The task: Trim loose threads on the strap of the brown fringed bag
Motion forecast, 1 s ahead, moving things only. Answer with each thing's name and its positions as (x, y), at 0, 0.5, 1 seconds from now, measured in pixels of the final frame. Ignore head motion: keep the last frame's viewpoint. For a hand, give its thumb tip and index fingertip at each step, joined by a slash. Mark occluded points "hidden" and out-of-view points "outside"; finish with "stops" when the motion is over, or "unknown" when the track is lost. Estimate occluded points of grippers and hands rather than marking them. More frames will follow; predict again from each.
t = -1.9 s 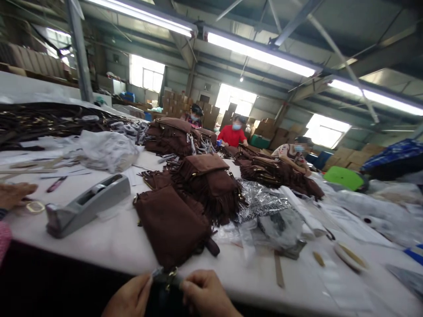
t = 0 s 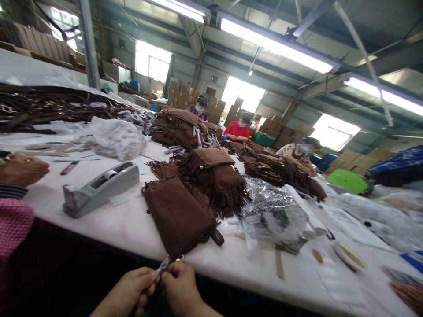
right hand: (161, 275)/(159, 280) (153, 277)/(156, 282) (158, 281)/(156, 286)

